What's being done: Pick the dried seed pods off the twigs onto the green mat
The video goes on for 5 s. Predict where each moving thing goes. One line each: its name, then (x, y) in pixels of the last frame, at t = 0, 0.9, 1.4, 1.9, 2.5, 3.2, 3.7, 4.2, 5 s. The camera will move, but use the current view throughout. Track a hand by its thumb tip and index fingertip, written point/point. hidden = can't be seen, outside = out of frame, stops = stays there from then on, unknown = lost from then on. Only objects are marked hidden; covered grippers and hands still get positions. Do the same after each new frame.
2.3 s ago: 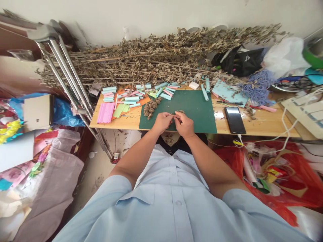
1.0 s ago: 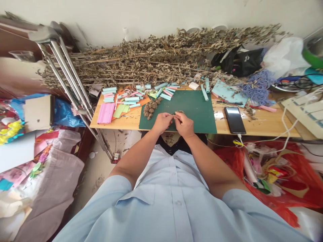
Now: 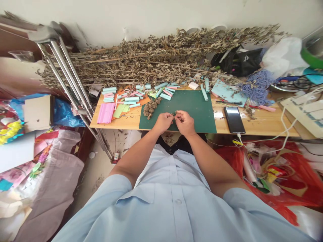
left hand: (173, 118)/(173, 121) (174, 116)/(174, 119) (172, 115)/(173, 118) (172, 114)/(172, 117) (170, 110)/(170, 116) (170, 112)/(170, 116) (173, 115)/(172, 119) (172, 111)/(172, 116) (172, 118)/(173, 120)
right hand: (176, 118)/(177, 112) (176, 117)/(178, 111) (187, 113)/(184, 110) (182, 113)/(184, 109) (174, 118)/(171, 113) (171, 120)/(170, 118) (173, 121)/(173, 123) (176, 117)/(176, 118) (175, 118)/(172, 119)

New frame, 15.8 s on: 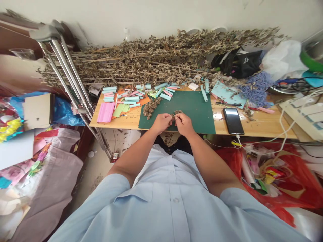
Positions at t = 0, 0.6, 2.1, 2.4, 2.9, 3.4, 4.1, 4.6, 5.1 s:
left hand: (172, 118)/(172, 121) (172, 117)/(172, 120) (173, 115)/(173, 120) (173, 114)/(173, 119) (172, 114)/(171, 119) (171, 113)/(170, 118) (172, 114)/(171, 118) (171, 109)/(172, 117) (172, 110)/(171, 117)
right hand: (176, 117)/(175, 120) (174, 119)/(171, 118) (174, 117)/(172, 119) (177, 116)/(174, 117) (179, 115)/(177, 115) (179, 115)/(176, 113) (173, 120)/(172, 115) (175, 118)/(176, 113) (172, 122)/(171, 114)

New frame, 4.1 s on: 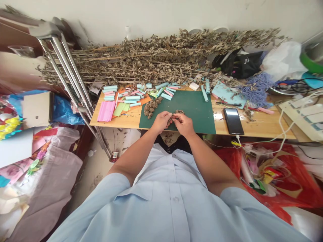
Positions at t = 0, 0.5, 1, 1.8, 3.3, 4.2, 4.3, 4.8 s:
left hand: (173, 113)/(172, 117) (172, 108)/(173, 117) (172, 110)/(171, 117) (170, 108)/(168, 114) (162, 101)/(162, 114) (165, 102)/(163, 114) (165, 102)/(163, 114) (161, 101)/(165, 113)

